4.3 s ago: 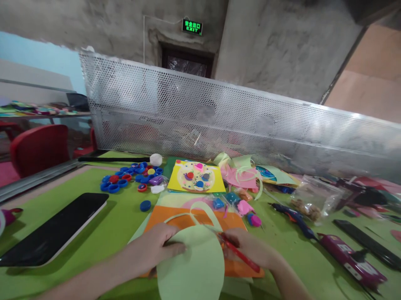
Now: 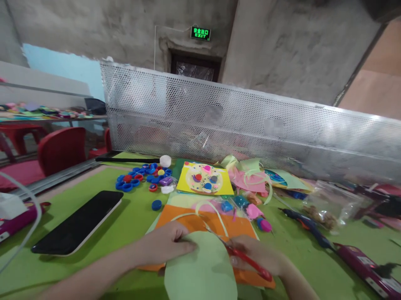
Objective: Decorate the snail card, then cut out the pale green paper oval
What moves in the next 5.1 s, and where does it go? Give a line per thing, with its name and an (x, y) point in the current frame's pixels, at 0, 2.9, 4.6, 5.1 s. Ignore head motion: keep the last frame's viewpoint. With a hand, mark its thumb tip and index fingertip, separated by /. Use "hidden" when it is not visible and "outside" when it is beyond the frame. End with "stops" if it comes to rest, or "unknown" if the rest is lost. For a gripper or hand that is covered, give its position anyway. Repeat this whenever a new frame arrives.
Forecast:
pale green paper oval: (201, 272) (200, 205) (202, 227) (202, 227)
red-handled scissors: (237, 253) hidden (237, 224) hidden
left hand: (195, 246)/(180, 262) (188, 200)/(191, 195) (190, 214)/(192, 226) (193, 214)/(196, 224)

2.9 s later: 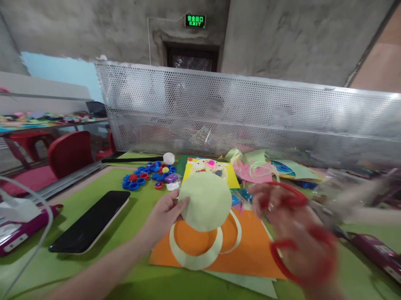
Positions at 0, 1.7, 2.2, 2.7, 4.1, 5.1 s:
pale green paper oval: (205, 201) (207, 223) (208, 223) (209, 230) (212, 238) (212, 243)
red-handled scissors: hidden (244, 219) hidden hidden (246, 225) (247, 230)
left hand: (192, 197)/(195, 191) (194, 211)/(198, 223) (197, 211)/(202, 221) (197, 213)/(203, 219) (202, 217)/(201, 230) (203, 222)/(198, 238)

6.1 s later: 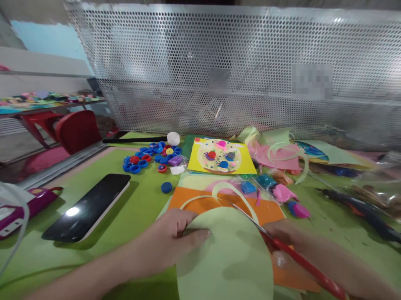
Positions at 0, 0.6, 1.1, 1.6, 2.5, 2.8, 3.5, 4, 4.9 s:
pale green paper oval: (224, 261) (222, 260) (194, 183) (203, 187) (226, 226) (229, 230) (220, 224) (225, 245) (222, 234)
red-handled scissors: (276, 242) (273, 236) (277, 205) (278, 202) (282, 220) (290, 216) (289, 227) (289, 239) hidden
left hand: (210, 232)/(205, 252) (209, 230)/(205, 248) (187, 176)/(186, 179) (191, 180)/(190, 180) (207, 200)/(205, 214) (217, 229)/(214, 234) (216, 228)/(216, 219) (213, 233)/(206, 248) (198, 204)/(183, 227)
right hand: (264, 253)/(266, 260) (264, 253)/(276, 260) (257, 204)/(267, 225) (258, 196)/(256, 208) (257, 230)/(256, 218) (256, 221)/(263, 218) (254, 226)/(264, 227) (260, 239)/(271, 241) unknown

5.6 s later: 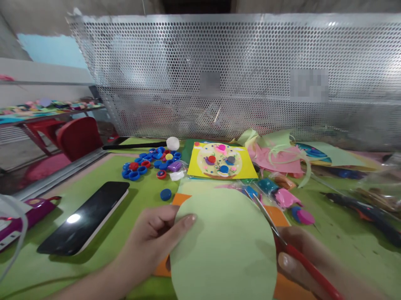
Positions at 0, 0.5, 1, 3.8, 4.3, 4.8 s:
pale green paper oval: (224, 249) (222, 251) (221, 251) (227, 250) (229, 264) (231, 279)
red-handled scissors: hidden hidden (285, 248) hidden (279, 256) (281, 262)
left hand: (194, 218)/(178, 243) (194, 220)/(177, 245) (194, 220)/(176, 243) (203, 237)/(178, 253) (205, 242)/(177, 254) (206, 248)/(175, 260)

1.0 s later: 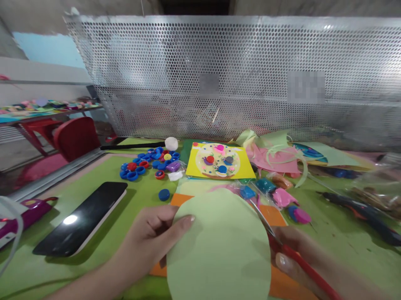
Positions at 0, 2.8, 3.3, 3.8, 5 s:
pale green paper oval: (219, 250) (224, 248) (227, 262) (228, 277) (225, 291)
red-handled scissors: (281, 246) hidden (275, 254) (277, 260) (284, 263)
left hand: (192, 219)/(173, 242) (201, 236)/(175, 252) (203, 241)/(175, 254) (203, 247)/(173, 259) (207, 254)/(174, 263)

